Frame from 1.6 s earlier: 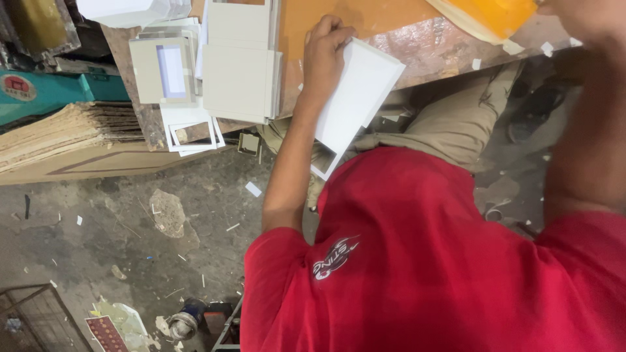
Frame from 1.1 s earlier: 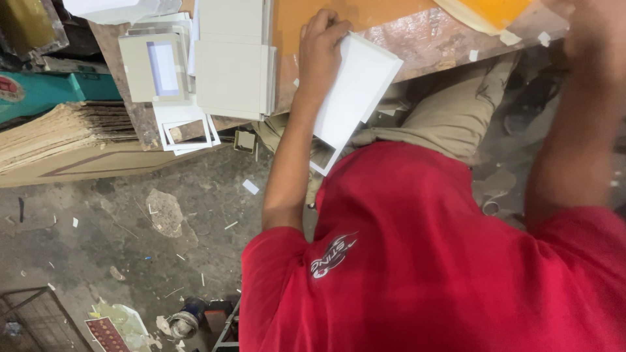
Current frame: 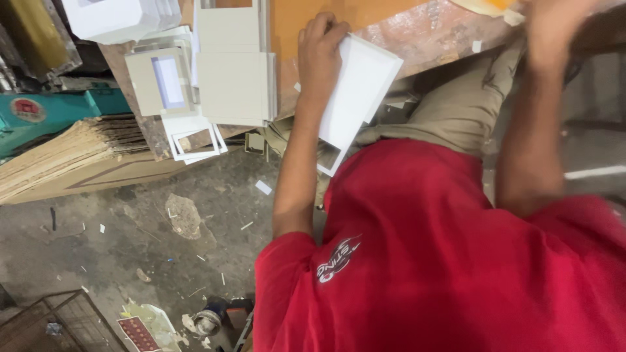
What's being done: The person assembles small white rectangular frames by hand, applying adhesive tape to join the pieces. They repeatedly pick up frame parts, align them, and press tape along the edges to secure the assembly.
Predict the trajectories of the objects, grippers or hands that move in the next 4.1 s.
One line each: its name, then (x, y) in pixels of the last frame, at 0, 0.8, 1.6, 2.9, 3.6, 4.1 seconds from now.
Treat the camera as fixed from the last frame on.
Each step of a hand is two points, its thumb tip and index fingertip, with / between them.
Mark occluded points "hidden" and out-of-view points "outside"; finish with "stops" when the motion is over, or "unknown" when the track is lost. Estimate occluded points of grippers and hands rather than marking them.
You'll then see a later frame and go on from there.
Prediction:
white folding cardboard frame with window: (354, 98) (380, 72) (382, 76) (373, 87) (372, 87) (368, 89)
small piece of white tape: hidden hidden (438, 80) (411, 78) stops
left hand: (337, 40)/(345, 30) (336, 49)/(347, 27) (369, 78)/(383, 57) (377, 92)/(383, 74) stops

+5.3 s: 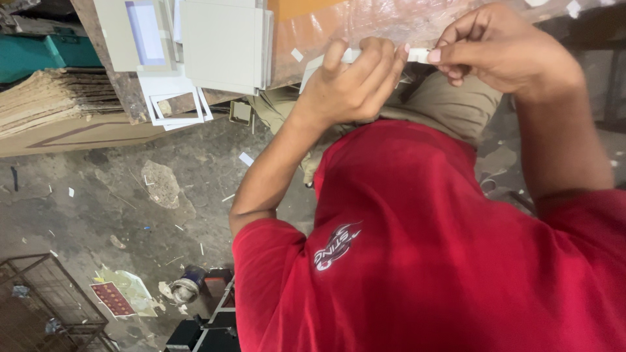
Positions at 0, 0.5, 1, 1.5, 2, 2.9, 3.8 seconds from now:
white folding cardboard frame with window: (374, 61) (374, 60) (370, 62) (368, 64) (359, 68) (360, 63) (367, 54)
left hand: (385, 61)/(392, 44) (387, 61)/(394, 44) (386, 62)/(394, 46) (384, 62)/(393, 46) (382, 65)/(390, 48) (342, 38)/(348, 21) outside
right hand: (434, 55)/(440, 65) (432, 56)/(437, 62) (434, 58)/(433, 63) (429, 59)/(434, 64) (425, 58)/(431, 65) (419, 23)/(425, 5) outside

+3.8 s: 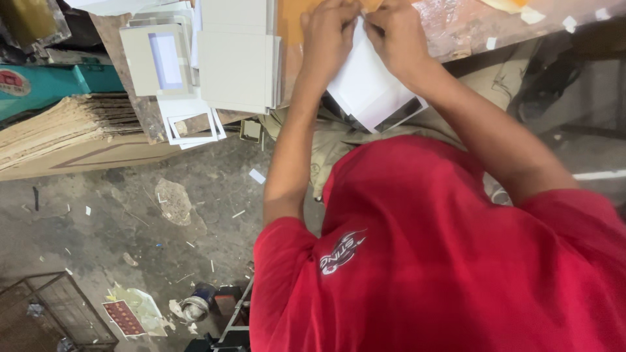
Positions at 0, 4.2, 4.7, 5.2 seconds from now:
white folding cardboard frame with window: (372, 78) (378, 72) (363, 51) (382, 50)
small piece of white tape: hidden hidden (480, 32) (460, 36)
left hand: (354, 21)/(357, 13) (335, 7)/outside (290, 69)/(290, 62) (347, 53)/(322, 23)
right hand: (370, 27)/(366, 20) (549, 20)/outside (411, 87)/(482, 46) (400, 58)/(462, 14)

